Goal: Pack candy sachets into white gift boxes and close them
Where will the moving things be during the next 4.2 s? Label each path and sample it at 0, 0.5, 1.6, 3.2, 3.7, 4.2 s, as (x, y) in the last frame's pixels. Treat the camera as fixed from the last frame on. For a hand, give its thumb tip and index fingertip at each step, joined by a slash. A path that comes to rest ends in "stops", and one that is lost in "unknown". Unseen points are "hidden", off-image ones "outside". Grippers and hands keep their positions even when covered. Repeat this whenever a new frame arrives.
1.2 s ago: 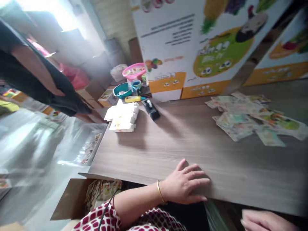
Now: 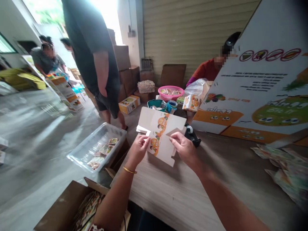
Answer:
white gift box with orange print: (160, 134) (171, 161) (179, 174) (160, 167) (133, 183) hidden
left hand: (148, 139)/(149, 138) (159, 155)/(158, 159) (167, 167)/(165, 153) (146, 169)/(134, 150) (103, 205)/(105, 178) unknown
right hand: (170, 138)/(170, 140) (183, 169)/(178, 167) (199, 192)/(193, 183) (168, 187)/(167, 164) (139, 194)/(139, 181) unknown

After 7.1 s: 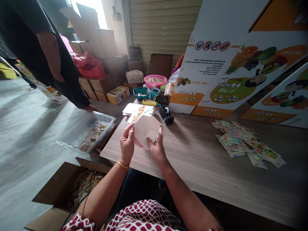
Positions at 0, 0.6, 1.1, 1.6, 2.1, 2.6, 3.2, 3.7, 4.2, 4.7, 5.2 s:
white gift box with orange print: (146, 130) (140, 134) (141, 138) (140, 136) (141, 140) (142, 142) (142, 140) (147, 139) (153, 144) (191, 136) (197, 120)
left hand: (133, 129)/(134, 124) (131, 123)/(133, 124) (132, 125)/(136, 124) (126, 127)/(138, 128) (130, 126)/(139, 127) (130, 128)/(139, 127) (133, 129)/(141, 127) unknown

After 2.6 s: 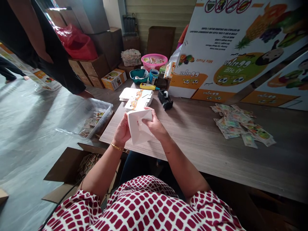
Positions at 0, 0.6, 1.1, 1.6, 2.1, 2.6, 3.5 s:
white gift box with orange print: (140, 126) (140, 124) (145, 123) (151, 128) (189, 119) (196, 104) (190, 97)
right hand: (142, 119)/(144, 107) (143, 120)/(145, 110) (148, 116)/(150, 110) (164, 115)/(160, 113) (234, 114)/(237, 112) (218, 108)/(223, 106) (209, 122)/(207, 124)

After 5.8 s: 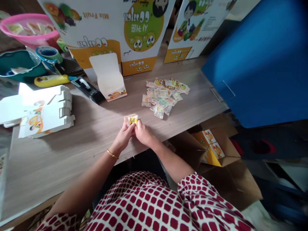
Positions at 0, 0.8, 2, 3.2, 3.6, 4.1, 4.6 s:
thick stack of candy sachets: (131, 121) (136, 125) stops
left hand: (135, 122)/(134, 119) (135, 128)/(136, 125) (134, 129)/(137, 125) (135, 129)/(136, 125) (134, 129)/(136, 121) stops

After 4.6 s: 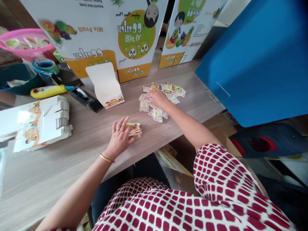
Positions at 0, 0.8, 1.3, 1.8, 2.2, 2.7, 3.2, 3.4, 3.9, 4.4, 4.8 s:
white gift box with orange print: (107, 87) (107, 87) (107, 87) (107, 87) (107, 87) (107, 87) (107, 87) (107, 87) (107, 87) (108, 89) (121, 110)
thick stack of candy sachets: (133, 131) (134, 130) (133, 130) (135, 129) (134, 129) (134, 130) (134, 129) (135, 128) (134, 130) (124, 135) (96, 99)
left hand: (132, 136)/(134, 128) (131, 136)/(133, 126) (130, 136)/(131, 122) (132, 137)/(134, 126) (132, 136)/(133, 125) (131, 136)/(133, 122) (131, 136)/(132, 120) (132, 136)/(134, 124) (134, 137)/(135, 119) (123, 143)/(121, 128) (100, 107)/(94, 94)
right hand: (147, 100)/(147, 98) (140, 110)/(137, 110) unknown

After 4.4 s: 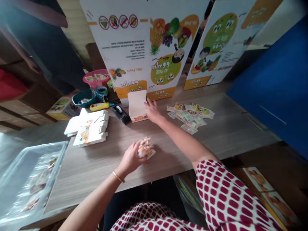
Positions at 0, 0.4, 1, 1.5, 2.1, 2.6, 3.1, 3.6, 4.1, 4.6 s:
white gift box with orange print: (139, 107) (146, 125) (147, 128) (142, 122) (147, 107) (142, 106) stops
thick stack of candy sachets: (145, 148) (130, 115) (147, 130) (141, 127) (147, 110) (142, 110) stops
loose pile of candy sachets: (191, 116) (191, 116) (191, 116) (191, 116) (188, 116) (179, 137) (174, 138) stops
small bunch of candy sachets: hidden hidden hidden hidden hidden (170, 109) (165, 111) (146, 134) (143, 140) (138, 144)
pale green candy sachet: hidden hidden hidden hidden hidden (167, 114) (167, 114) (167, 114) (167, 114) (160, 113)
left hand: (143, 156)/(144, 141) (132, 121)/(130, 111) (151, 132)/(147, 124) (141, 141)/(142, 137) (149, 119)/(151, 117) (155, 142)/(159, 134) (151, 140)/(150, 131) (140, 131)/(147, 131) (143, 139)/(143, 137) (140, 142)/(140, 137)
right hand: (147, 112)/(142, 112) (138, 137)/(140, 132) (150, 140)/(146, 136) (152, 126)/(149, 124) (183, 112)/(188, 107) (167, 133)/(168, 123) (164, 117)/(164, 119) (148, 137)/(146, 135) (147, 133)/(149, 137) (159, 113)/(158, 114)

